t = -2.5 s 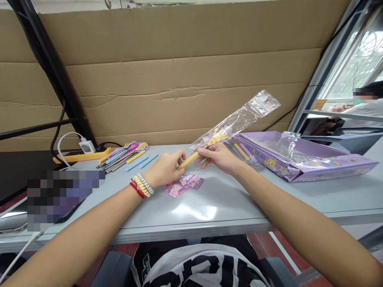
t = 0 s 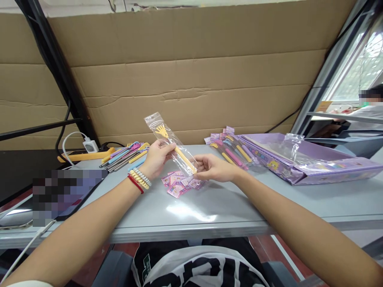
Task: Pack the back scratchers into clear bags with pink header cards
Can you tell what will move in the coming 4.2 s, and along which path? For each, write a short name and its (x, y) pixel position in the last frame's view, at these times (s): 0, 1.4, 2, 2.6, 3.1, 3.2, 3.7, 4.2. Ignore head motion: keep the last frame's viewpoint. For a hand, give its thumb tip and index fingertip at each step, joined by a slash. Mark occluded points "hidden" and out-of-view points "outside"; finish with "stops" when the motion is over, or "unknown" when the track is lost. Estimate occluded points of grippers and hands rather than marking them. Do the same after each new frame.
yellow back scratcher with yellow grip: (177, 149) (173, 143) (174, 145) (172, 142) (178, 142) (178, 141) (181, 141) (187, 144)
clear plastic bag: (171, 143) (171, 141) (171, 142) (169, 137) (172, 132) (172, 132) (176, 130) (186, 137)
left hand: (178, 145)/(170, 143) (188, 154)/(184, 152) (188, 156)/(182, 154) (188, 154)/(182, 151) (194, 163)/(186, 153) (196, 168)/(187, 153) (194, 167)/(191, 151) (200, 168)/(198, 161)
right hand: (195, 180)/(184, 168) (188, 178)/(184, 151) (189, 174)/(187, 175) (189, 175)/(188, 175) (189, 168)/(196, 171) (189, 168)/(197, 171) (190, 169)/(195, 157) (189, 170)/(199, 168)

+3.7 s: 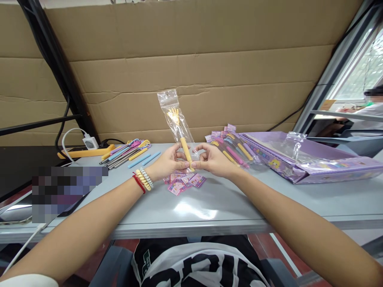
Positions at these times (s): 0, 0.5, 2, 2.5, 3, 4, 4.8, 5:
yellow back scratcher with yellow grip: (182, 138) (188, 142) (206, 142) (210, 141) (210, 144) (195, 134) (180, 134) (181, 134)
clear plastic bag: (177, 128) (187, 135) (212, 127) (221, 124) (220, 127) (207, 121) (188, 124) (190, 125)
left hand: (194, 165)/(191, 149) (200, 166)/(199, 158) (194, 169)/(195, 152) (197, 168)/(195, 161) (195, 169)/(193, 166) (178, 159)/(185, 154) (167, 154)/(168, 155) (168, 155)/(169, 156)
right hand: (190, 166)/(195, 154) (189, 167)/(199, 166) (189, 171)/(191, 174) (191, 170)/(193, 171) (193, 169)/(196, 169) (194, 161)/(194, 160) (189, 174)/(190, 171) (184, 176)/(186, 168)

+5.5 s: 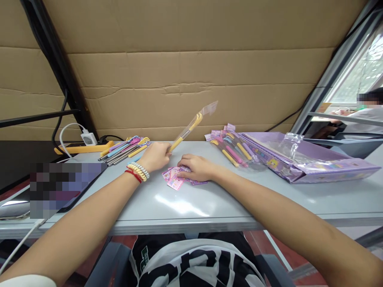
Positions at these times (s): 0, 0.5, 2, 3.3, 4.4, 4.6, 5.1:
yellow back scratcher with yellow grip: (185, 134) (185, 136) (181, 150) (179, 148) (181, 150) (182, 150) (180, 147)
clear plastic bag: (193, 126) (194, 128) (189, 144) (189, 143) (191, 144) (191, 144) (188, 142)
pink header card: hidden (188, 156) (210, 140) (215, 135) (221, 131) (217, 133) (217, 134)
left hand: (169, 154)/(169, 155) (169, 155)/(170, 156) (159, 159)/(162, 159) (157, 159)/(161, 161) (160, 160)/(163, 162) stops
right hand: (177, 175)/(178, 170) (183, 154)/(188, 160) (209, 143)/(208, 142) (215, 135)/(213, 135) (218, 134)/(218, 130) (214, 137)/(219, 136) (213, 135)/(213, 139)

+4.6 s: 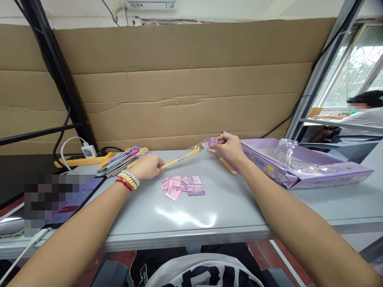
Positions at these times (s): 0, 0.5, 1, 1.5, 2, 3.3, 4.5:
left hand: (158, 170)/(162, 171) (159, 170)/(160, 172) (162, 172)/(164, 174) (163, 172)/(163, 174) (161, 173)/(161, 175) (165, 175)/(162, 178) (171, 179)/(171, 180)

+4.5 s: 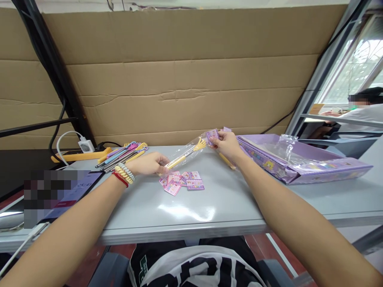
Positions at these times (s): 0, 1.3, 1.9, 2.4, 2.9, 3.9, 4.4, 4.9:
yellow back scratcher with yellow grip: (186, 155) (175, 142) (218, 142) (238, 141) hidden hidden hidden hidden
clear plastic bag: (191, 151) (172, 136) (216, 139) (236, 140) hidden hidden hidden hidden
pink header card: (211, 136) (161, 110) (200, 125) (219, 128) hidden hidden hidden hidden
left hand: (170, 174)/(169, 175) (185, 155)/(189, 161) (174, 153)/(174, 150) (167, 161)/(167, 158) (167, 164)/(166, 161) (132, 156)/(127, 155) unknown
right hand: (207, 138)/(209, 139) (177, 171)/(191, 167) (217, 146)/(223, 150) (240, 142)/(246, 146) unknown

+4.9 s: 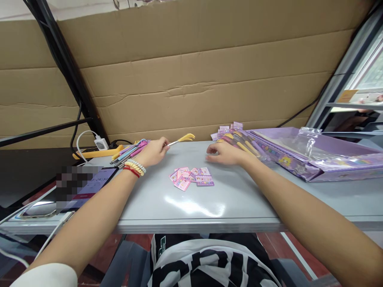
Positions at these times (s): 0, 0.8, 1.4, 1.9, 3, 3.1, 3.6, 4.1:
yellow back scratcher with bare metal shaft: (177, 142) (193, 152) (195, 155) (209, 145) (218, 151) (217, 152) (209, 143) (211, 140)
yellow handle sleeve: (145, 153) (145, 153) (145, 153) (145, 153) (151, 146) (156, 144) (171, 151) (172, 150)
left hand: (168, 146)/(168, 146) (182, 156)/(174, 164) (181, 158)/(177, 162) (193, 157)/(187, 164) (150, 151)/(146, 154) (153, 148)/(151, 150) (166, 153)/(165, 154) (167, 152)/(168, 155)
right hand: (206, 158)/(208, 157) (203, 154)/(212, 160) (204, 157)/(215, 161) (200, 152)/(193, 152) (208, 153)/(209, 156) (207, 154)/(209, 156) (209, 137)/(202, 141) (212, 134)/(205, 139)

